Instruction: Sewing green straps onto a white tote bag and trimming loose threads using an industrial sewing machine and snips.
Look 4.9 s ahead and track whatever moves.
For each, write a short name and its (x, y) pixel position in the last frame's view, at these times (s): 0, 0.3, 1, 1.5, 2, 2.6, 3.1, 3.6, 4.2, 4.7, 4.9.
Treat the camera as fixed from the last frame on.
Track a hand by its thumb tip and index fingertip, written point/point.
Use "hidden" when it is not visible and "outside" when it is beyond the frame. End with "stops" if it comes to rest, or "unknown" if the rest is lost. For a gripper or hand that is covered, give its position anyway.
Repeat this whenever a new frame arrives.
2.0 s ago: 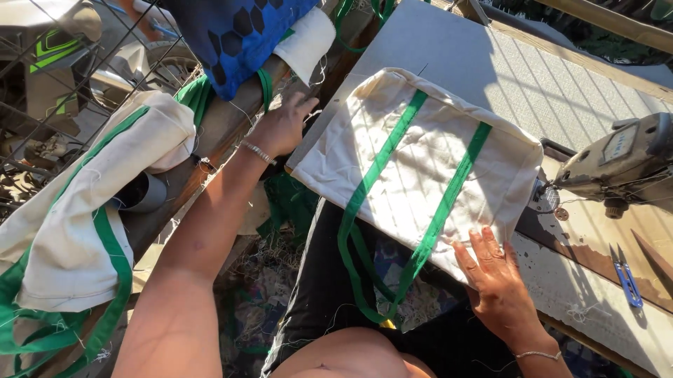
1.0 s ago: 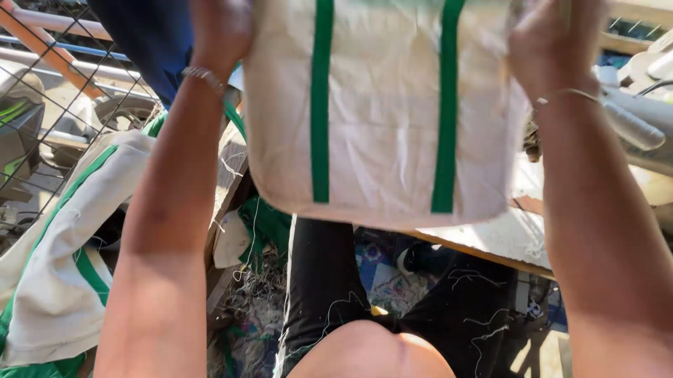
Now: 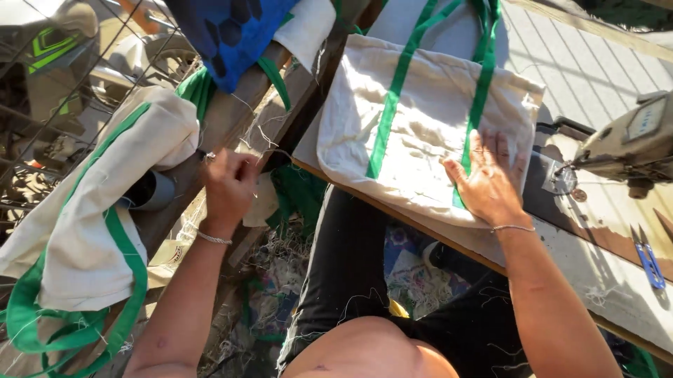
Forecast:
white tote bag with green straps: (429, 128) (431, 126) (431, 133) (436, 131) (439, 141) (389, 153) (394, 158) (412, 126) (428, 122) (427, 119) (430, 117)
left hand: (268, 158)/(261, 163) (358, 186)/(351, 165) (365, 182)/(360, 181) (373, 166)/(372, 168) (363, 201)/(389, 195) (366, 154)/(365, 116) (378, 153)/(379, 108) (412, 127)/(437, 97) (444, 223)/(476, 198) (463, 206)/(468, 208) (455, 181)/(447, 178)
right hand: (446, 158)/(475, 129) (449, 159)/(476, 131) (387, 237)/(383, 185) (392, 213)/(399, 190) (405, 222)/(417, 187) (455, 204)/(487, 178) (497, 184)/(494, 175) (523, 247)/(521, 247) (497, 262)/(491, 270) (505, 256)/(502, 254) (599, 244)/(644, 233)

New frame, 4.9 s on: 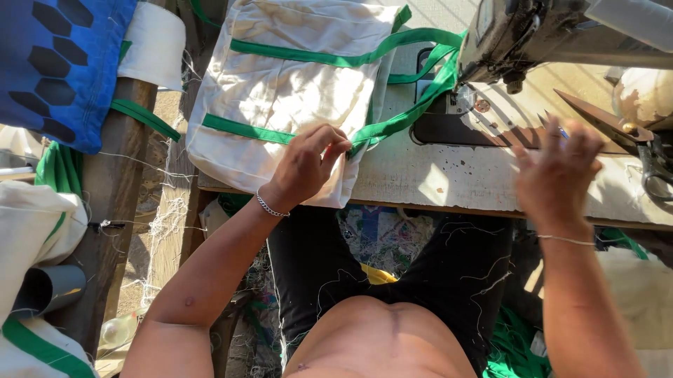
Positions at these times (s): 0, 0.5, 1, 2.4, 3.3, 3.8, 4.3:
white tote bag with green straps: (294, 94) (288, 95) (285, 95) (290, 97) (289, 95) (265, 101) (253, 110)
blue thread snips: (560, 130) (446, 156) (357, 162) (365, 167) (392, 163) (382, 144) (547, 146)
left hand: (350, 146)/(341, 147) (340, 142)/(331, 148) (344, 144)/(335, 150) (350, 144)/(336, 154) (360, 145)/(350, 131) (295, 119)/(303, 121) (262, 150)/(263, 152)
right hand: (508, 147)/(540, 121) (459, 166)/(449, 159) (356, 173)/(366, 159) (361, 175)/(370, 168) (386, 164)/(395, 159) (366, 139)/(372, 137) (523, 136)/(519, 145)

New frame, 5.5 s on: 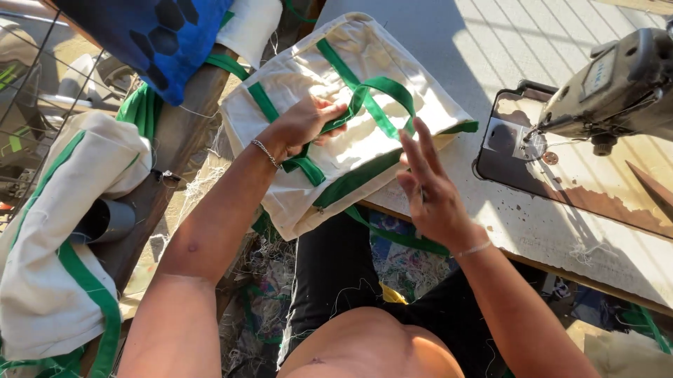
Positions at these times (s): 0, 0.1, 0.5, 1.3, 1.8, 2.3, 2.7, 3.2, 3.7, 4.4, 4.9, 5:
white tote bag with green straps: (336, 126) (335, 124) (332, 121) (332, 122) (332, 118) (331, 118) (333, 117) (341, 120) (341, 118) (348, 122) stops
blue thread snips: (423, 193) (417, 165) (407, 118) (429, 93) (406, 118) (416, 174) (407, 220) (449, 206) (543, 291) (396, 221) stops
left hand: (350, 101)/(342, 128) (344, 106)/(342, 126) (349, 99)/(358, 110) (306, 49)/(319, 69) (374, 183)/(379, 161) (349, 146)/(358, 144) (350, 143)/(359, 145) (407, 180)/(411, 162) (399, 154)/(398, 149) (378, 182)/(370, 185) (338, 143)/(345, 156) (293, 129)/(296, 145)
right hand: (402, 174)/(399, 139) (400, 149)/(394, 118) (380, 105)/(380, 106) (397, 88)/(407, 98) (395, 121)/(402, 131) (412, 173)/(414, 173) (389, 216)/(397, 223) (418, 204)/(420, 224) (524, 295)/(534, 317) (405, 224)/(390, 198) stops

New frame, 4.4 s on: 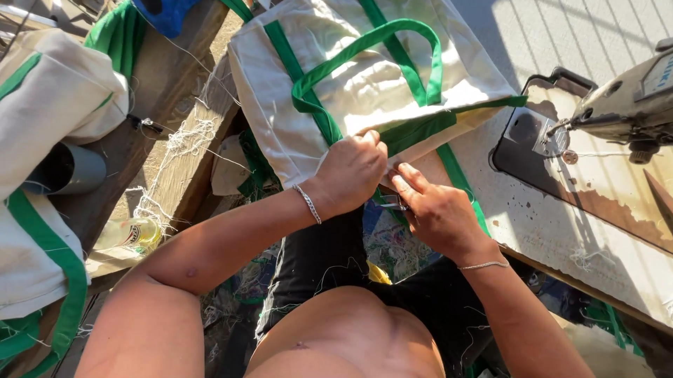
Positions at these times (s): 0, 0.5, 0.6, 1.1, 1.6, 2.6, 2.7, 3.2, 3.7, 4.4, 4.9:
white tote bag with green straps: (363, 89) (364, 90) (364, 90) (368, 79) (367, 85) (364, 83) (370, 81) (366, 86) (361, 70) (354, 78) (357, 83)
blue thread snips: (400, 206) (399, 204) (400, 204) (430, 183) (430, 187) (422, 179) (413, 174) (467, 113) (590, 244) (608, 286) hidden
left hand: (386, 161)/(376, 163) (363, 116)/(367, 133) (315, 93)/(315, 113) (410, 145)/(399, 152) (384, 85)/(372, 93) (317, 115)/(317, 116) (261, 95)/(266, 112) (392, 146)/(392, 105) (382, 116)/(382, 108) (360, 130)/(360, 121) (363, 197)/(376, 136)
right hand: (409, 210)/(398, 180) (408, 209)/(398, 179) (410, 207)/(396, 179) (432, 183)/(428, 159) (432, 183)/(430, 172) (414, 181)/(417, 159) (395, 177)/(403, 160) (450, 106)/(450, 123) (575, 228)/(582, 226) (594, 269)/(594, 287) (458, 282)/(487, 258)

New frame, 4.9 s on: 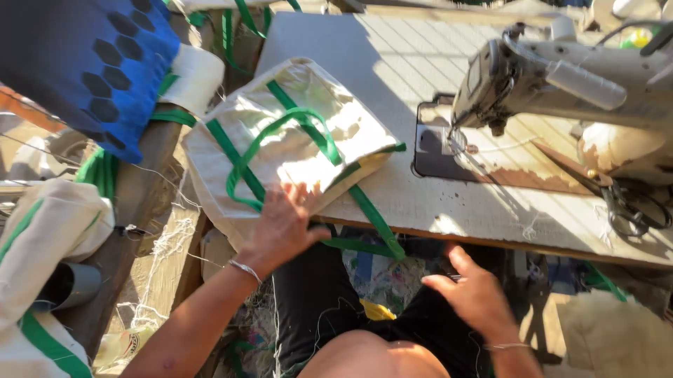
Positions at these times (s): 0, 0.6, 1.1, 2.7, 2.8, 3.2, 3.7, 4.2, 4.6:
white tote bag with green straps: (289, 147) (254, 255) outside hidden outside outside outside outside outside
blue thread snips: hidden hidden hidden hidden hidden hidden hidden outside (549, 166)
left hand: (326, 232)/(317, 180) (289, 249)/(300, 227) (333, 219)/(350, 204) (394, 255)/(399, 247) (387, 254)/(394, 244) (368, 255)/(371, 242) (366, 257)/(371, 237) (389, 322)/(393, 323) (378, 327)/(387, 328)
right hand: (433, 279)/(450, 250) (423, 285)/(408, 270) (560, 350)/(571, 353) unknown

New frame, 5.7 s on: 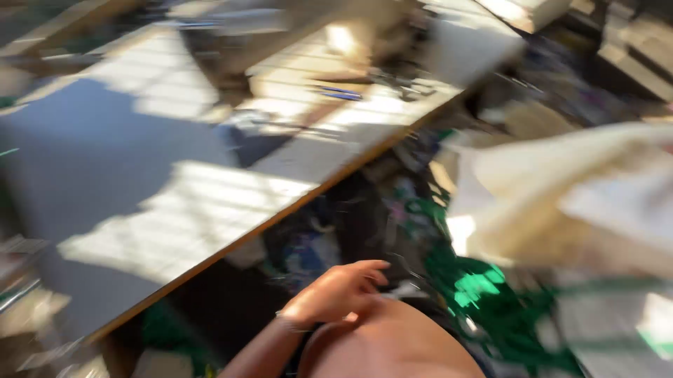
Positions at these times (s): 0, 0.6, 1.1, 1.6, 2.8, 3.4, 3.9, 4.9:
cream inside-out tote bag: hidden outside (6, 218) (49, 230) (154, 224) (132, 235) (121, 243) outside
left hand: (376, 305)/(384, 270) outside outside (73, 244)/(10, 201) (62, 185)/(70, 147) (116, 245)/(127, 234) outside outside

